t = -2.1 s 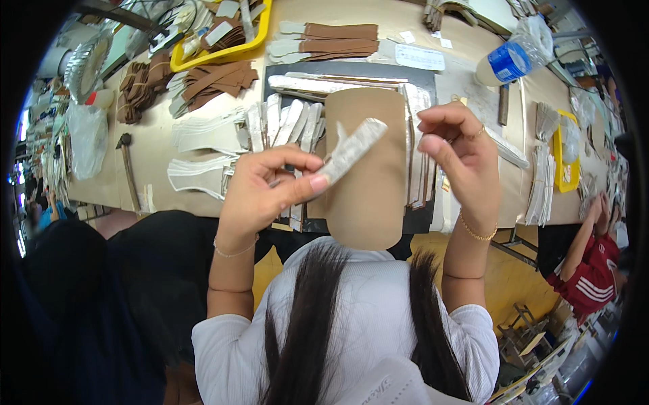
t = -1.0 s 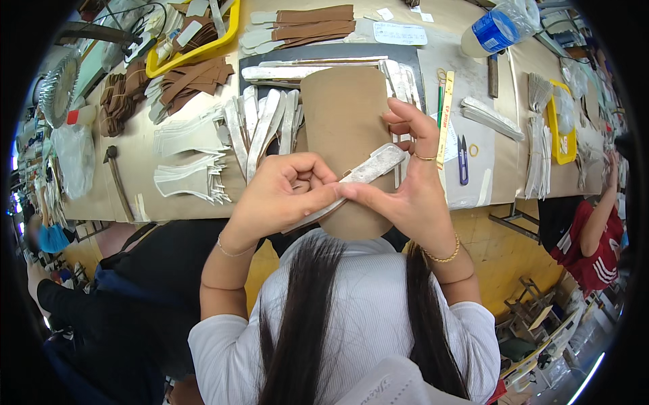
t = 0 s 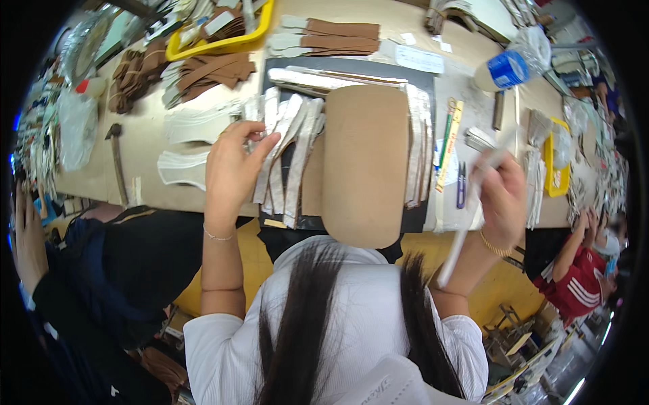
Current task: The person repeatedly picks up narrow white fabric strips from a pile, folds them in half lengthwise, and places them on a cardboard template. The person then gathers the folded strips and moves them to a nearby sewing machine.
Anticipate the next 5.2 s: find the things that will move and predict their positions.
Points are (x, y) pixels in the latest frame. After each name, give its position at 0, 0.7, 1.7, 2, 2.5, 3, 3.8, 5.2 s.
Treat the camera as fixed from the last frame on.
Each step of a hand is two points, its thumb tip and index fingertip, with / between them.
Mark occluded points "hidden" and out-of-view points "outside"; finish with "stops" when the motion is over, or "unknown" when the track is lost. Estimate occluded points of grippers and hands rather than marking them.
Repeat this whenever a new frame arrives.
white fabric strip with brown backing: (474, 202) (414, 139) (414, 139) hidden hidden hidden hidden hidden
white fabric strip with brown backing: (276, 144) (281, 137) (499, 230) (411, 149) (411, 149) hidden hidden hidden
white fabric strip with brown backing: hidden hidden (277, 151) (280, 149) (272, 137) (270, 136) (374, 195) (363, 190)
left hand: (278, 140)/(263, 135) (282, 139)/(278, 136) (261, 158)/(256, 150) (275, 152)/(262, 146) (274, 145)/(260, 141) (263, 125)/(255, 117) (362, 205)/(354, 197) (347, 203)/(336, 202)
right hand: (480, 163)/(474, 164) (444, 119)/(448, 112) (506, 192)/(526, 113) (425, 115)/(431, 77) (434, 102)/(443, 77) (376, 154)/(370, 133) (394, 186)/(394, 165) (393, 196)/(376, 171)

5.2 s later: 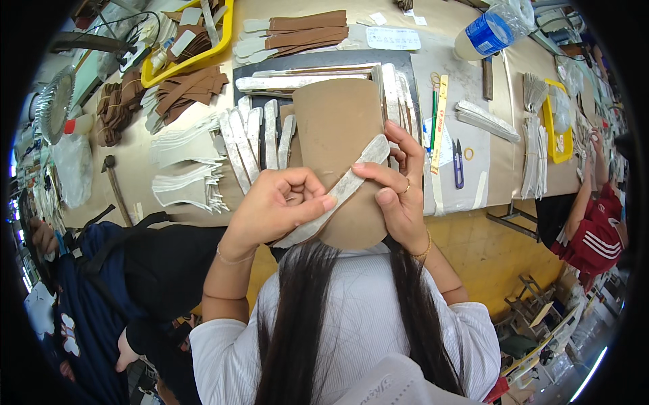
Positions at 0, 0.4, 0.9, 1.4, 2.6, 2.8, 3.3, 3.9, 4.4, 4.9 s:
white fabric strip with brown backing: (343, 189) (346, 191) (372, 203) (432, 157) (390, 101) stops
white fabric strip with brown backing: (233, 152) (233, 152) (233, 152) (233, 152) (356, 185) (356, 195) (351, 187) (344, 194) (327, 188) (443, 191)
left hand: (331, 204)/(319, 204) (336, 199)/(325, 202) (358, 222)/(352, 212) (253, 155)/(234, 155) (332, 213)/(310, 163) (346, 210)/(338, 208) (343, 204)/(333, 207) (329, 206)/(317, 211) (319, 202)/(309, 203) (329, 214)/(321, 203)
right hand: (375, 192)/(355, 167) (369, 226)/(353, 181) (397, 214)/(386, 173) (437, 141)/(432, 138) (347, 203)/(346, 178) (370, 195)/(371, 156) (364, 176)/(410, 103) (342, 191)/(396, 106) (370, 178)/(393, 98) (445, 223)/(429, 193)

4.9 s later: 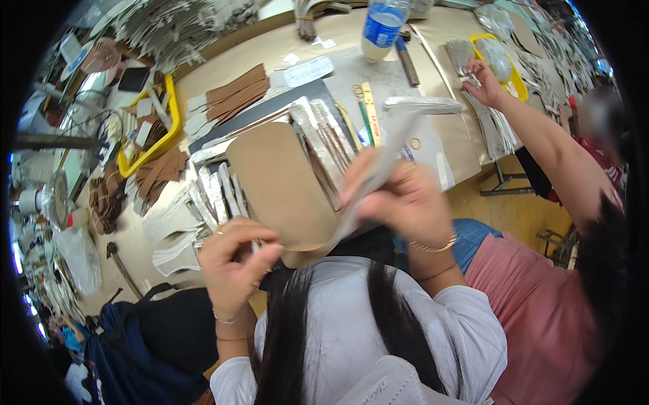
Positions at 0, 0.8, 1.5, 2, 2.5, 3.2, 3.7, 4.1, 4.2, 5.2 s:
white fabric strip with brown backing: (367, 187) (307, 127) stops
white fabric strip with brown backing: hidden (220, 225) (211, 232) (188, 228) (275, 226) (268, 228) (269, 225) (268, 219) (272, 217) (292, 213)
left hand: (274, 241)/(268, 234) (217, 207)/(207, 216) (208, 212)/(206, 221) (209, 229)/(201, 220) (290, 221)/(288, 221) (286, 234)/(285, 243) (288, 234)/(286, 244) (293, 237)/(285, 249) (293, 238)/(285, 249) (306, 239)/(299, 234)
right hand: (357, 214)/(345, 195) (348, 128)/(352, 108) (352, 126)/(351, 116) (317, 159)/(313, 142) (311, 213)/(320, 182) (304, 213)/(315, 200) (307, 211)/(311, 183) (290, 223)/(309, 136) (291, 222)/(310, 137) (307, 224)/(307, 200)

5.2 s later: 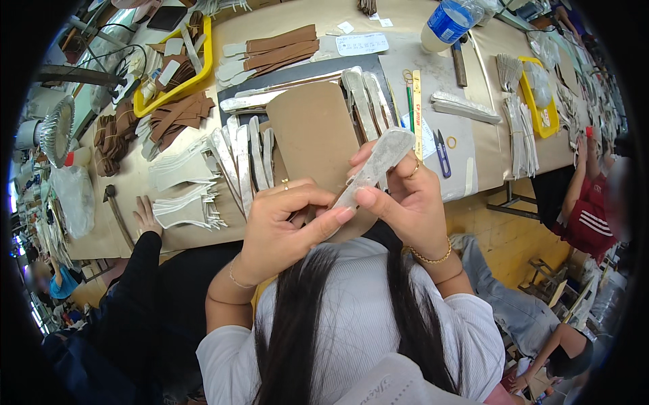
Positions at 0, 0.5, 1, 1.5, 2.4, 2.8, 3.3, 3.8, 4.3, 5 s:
white fabric strip with brown backing: (360, 184) (470, 195) (377, 125) (361, 111) stops
white fabric strip with brown backing: (227, 167) (227, 167) (227, 167) (228, 166) (308, 189) (312, 196) (316, 201) (315, 208) (322, 197) (324, 207)
left hand: (347, 214)/(339, 207) (249, 178)/(248, 175) (227, 173)/(223, 175) (224, 173)/(218, 177) (316, 191)/(319, 186) (324, 191)/(322, 199) (317, 204)/(318, 207) (312, 219)/(310, 216) (321, 204)/(314, 210) (315, 222)/(310, 217)
right hand: (355, 198)/(356, 173) (466, 160)/(455, 150) (368, 108)/(375, 83) (371, 74)/(369, 67) (364, 150)/(358, 116) (355, 178)/(363, 168) (362, 166)/(375, 182) (359, 196)/(374, 182) (351, 196)/(360, 178) (349, 198)/(370, 192)

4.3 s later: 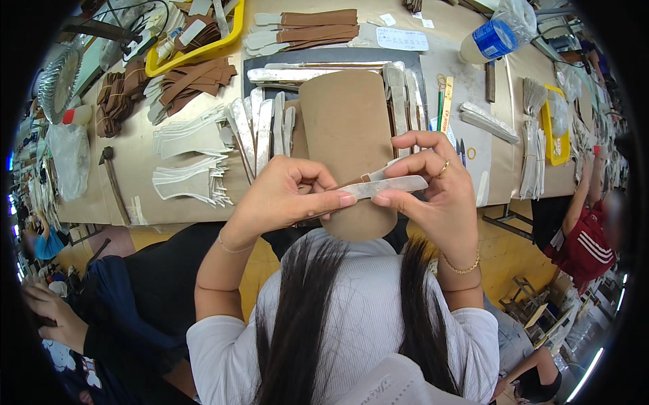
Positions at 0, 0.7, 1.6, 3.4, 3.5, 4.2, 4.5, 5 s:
white fabric strip with brown backing: (357, 191) (362, 202) (355, 187) (373, 170) (373, 170) (377, 178) (367, 184) (362, 183)
left hand: (351, 198)/(340, 202) (344, 216)/(336, 209) (334, 199)/(326, 203) (327, 208)/(316, 213) (327, 208)/(316, 212) (313, 210)/(300, 212) (314, 212)/(305, 214) (330, 201)/(324, 202)
right hand: (382, 193)/(396, 177) (389, 197)/(408, 194) (387, 180)/(399, 179) (366, 187)/(410, 120) (369, 184)/(410, 120) (409, 159)/(399, 169) (386, 168)/(386, 170) (389, 175)/(400, 170)

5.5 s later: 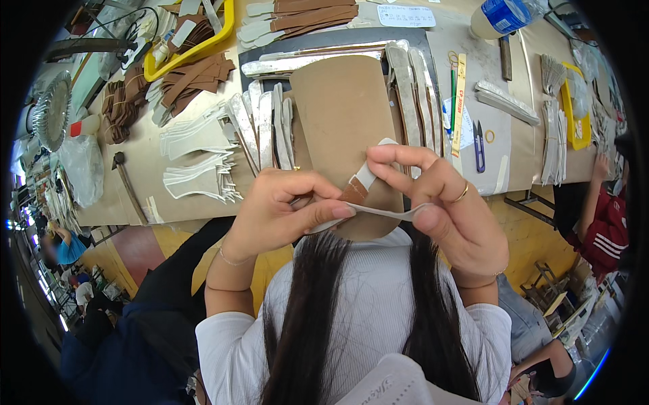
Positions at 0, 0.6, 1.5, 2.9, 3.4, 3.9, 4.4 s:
white fabric strip with brown backing: (360, 208) (346, 190) (350, 195) (353, 186) (353, 186) (355, 185) (374, 184)
left hand: (345, 211)/(334, 207) (336, 193)/(331, 197) (341, 207)/(326, 207) (341, 191)/(333, 205) (342, 193)/(332, 206) (345, 196)/(341, 200) (358, 205)/(350, 196)
right hand: (410, 208)/(415, 213) (396, 163)/(400, 163) (390, 178)/(404, 170) (381, 171)/(410, 134) (350, 184)/(399, 112) (419, 165)/(425, 96) (367, 207)/(371, 176)

